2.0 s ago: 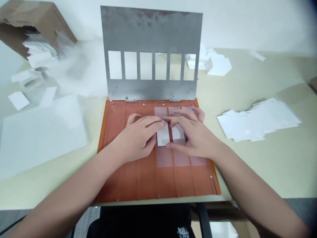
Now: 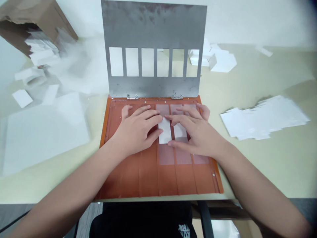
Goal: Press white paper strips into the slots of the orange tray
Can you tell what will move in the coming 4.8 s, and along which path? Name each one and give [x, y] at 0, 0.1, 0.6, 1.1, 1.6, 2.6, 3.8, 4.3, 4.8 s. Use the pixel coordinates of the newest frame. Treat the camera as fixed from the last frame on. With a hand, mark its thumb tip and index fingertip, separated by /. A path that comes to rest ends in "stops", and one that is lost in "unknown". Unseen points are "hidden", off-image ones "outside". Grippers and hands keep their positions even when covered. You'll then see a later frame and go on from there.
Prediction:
left hand: [159, 129]/[161, 123] [159, 129]/[161, 123] [160, 127]/[161, 128] [151, 134]/[161, 129] [167, 140]/[162, 128] [166, 140]/[163, 128] [164, 134]/[163, 128] stops
right hand: [169, 141]/[170, 127] [169, 142]/[170, 127] [168, 162]/[165, 132] [168, 140]/[172, 141] [168, 133]/[169, 131] [167, 126]/[171, 130] [168, 126]/[168, 123] stops

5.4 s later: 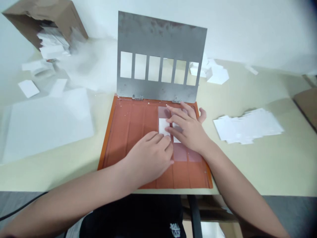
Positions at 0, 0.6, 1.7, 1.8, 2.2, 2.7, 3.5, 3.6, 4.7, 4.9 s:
left hand: [171, 156]/[167, 143] [176, 167]/[169, 142] [177, 168]/[170, 142] [176, 168]/[170, 142] [177, 169]/[170, 142] [176, 166]/[170, 142] [172, 158]/[170, 143] stops
right hand: [167, 125]/[168, 125] [167, 126]/[168, 126] [170, 130]/[162, 131] stops

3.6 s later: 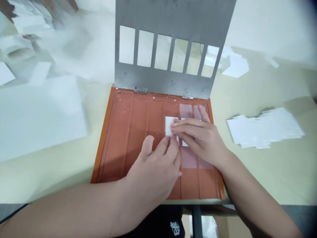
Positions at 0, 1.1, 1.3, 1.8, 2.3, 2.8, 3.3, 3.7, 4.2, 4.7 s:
white card with translucent paper wrap: [171, 131] [171, 130] [171, 131] [171, 131] [172, 130] [170, 129] [172, 135] [216, 120] [243, 130] [243, 130]
left hand: [180, 166]/[178, 147] [179, 164]/[177, 146] [179, 165]/[178, 145] [177, 165]/[176, 147] [181, 168]/[174, 147] [179, 159]/[174, 145] [173, 145]/[170, 149] [175, 141]/[176, 135] [179, 139]/[183, 127] [177, 123]/[183, 124]
right hand: [180, 131]/[172, 134] [179, 131]/[172, 133] [180, 131]/[172, 134] [185, 134]/[173, 139] [190, 127]/[178, 133] [177, 125]/[175, 119] [177, 125]/[177, 122] [225, 111]/[212, 105] [238, 112]/[229, 106] [198, 132]/[201, 124]

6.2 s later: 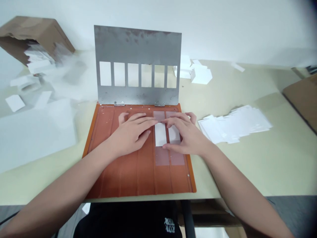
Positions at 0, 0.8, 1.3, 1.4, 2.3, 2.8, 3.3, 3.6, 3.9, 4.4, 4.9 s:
left hand: [147, 130]/[158, 124] [148, 130]/[158, 124] [158, 140]/[158, 133] [159, 140]/[157, 134] [161, 146]/[157, 135] [160, 142]/[158, 134] [159, 143]/[158, 134] [159, 143]/[159, 134] [159, 141]/[159, 129] [164, 161]/[165, 146] [168, 171]/[166, 146]
right hand: [163, 146]/[168, 130] [163, 146]/[167, 130] [162, 152]/[164, 129] [161, 163]/[162, 132] [162, 138]/[167, 138] [165, 131]/[165, 134] [164, 130]/[166, 133] [163, 129]/[164, 129] [164, 130]/[162, 126] stops

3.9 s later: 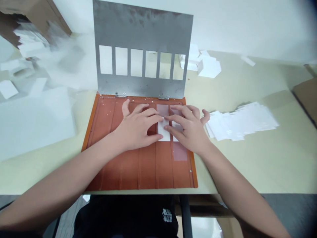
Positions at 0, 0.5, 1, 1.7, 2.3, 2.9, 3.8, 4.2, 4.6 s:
left hand: [161, 135]/[162, 123] [166, 156]/[167, 141] [170, 166]/[169, 140] [170, 166]/[170, 140] [170, 168]/[170, 140] [170, 167]/[170, 140] [172, 173]/[168, 142] stops
right hand: [167, 124]/[165, 121] [167, 124]/[164, 122] [168, 125]/[164, 122] [168, 125]/[164, 122] [168, 118]/[164, 112] [168, 118]/[166, 112] [168, 126]/[163, 130] [170, 126]/[163, 130] [171, 126]/[164, 130]

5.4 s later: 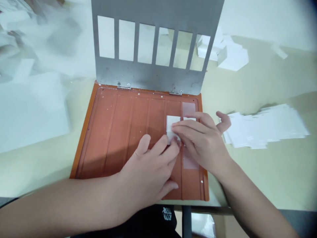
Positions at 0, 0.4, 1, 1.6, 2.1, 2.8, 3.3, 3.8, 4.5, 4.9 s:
white card with translucent paper wrap: [173, 130] [173, 130] [173, 130] [172, 130] [171, 130] [172, 131] [176, 137] [230, 128] [244, 129] [244, 129]
left hand: [179, 179]/[175, 147] [179, 179]/[174, 148] [178, 180]/[174, 148] [177, 177]/[174, 147] [173, 155]/[171, 149] [169, 143]/[168, 145] [171, 149]/[167, 152] [180, 159]/[178, 159] [181, 161]/[185, 147] [182, 169]/[186, 154]
right hand: [182, 128]/[173, 132] [184, 127]/[173, 133] [188, 135]/[175, 139] [196, 130]/[179, 125] [179, 127]/[176, 117] [181, 123]/[173, 119] [179, 124]/[177, 123] [234, 115]/[226, 114] [190, 142]/[196, 117] [188, 151]/[203, 126]

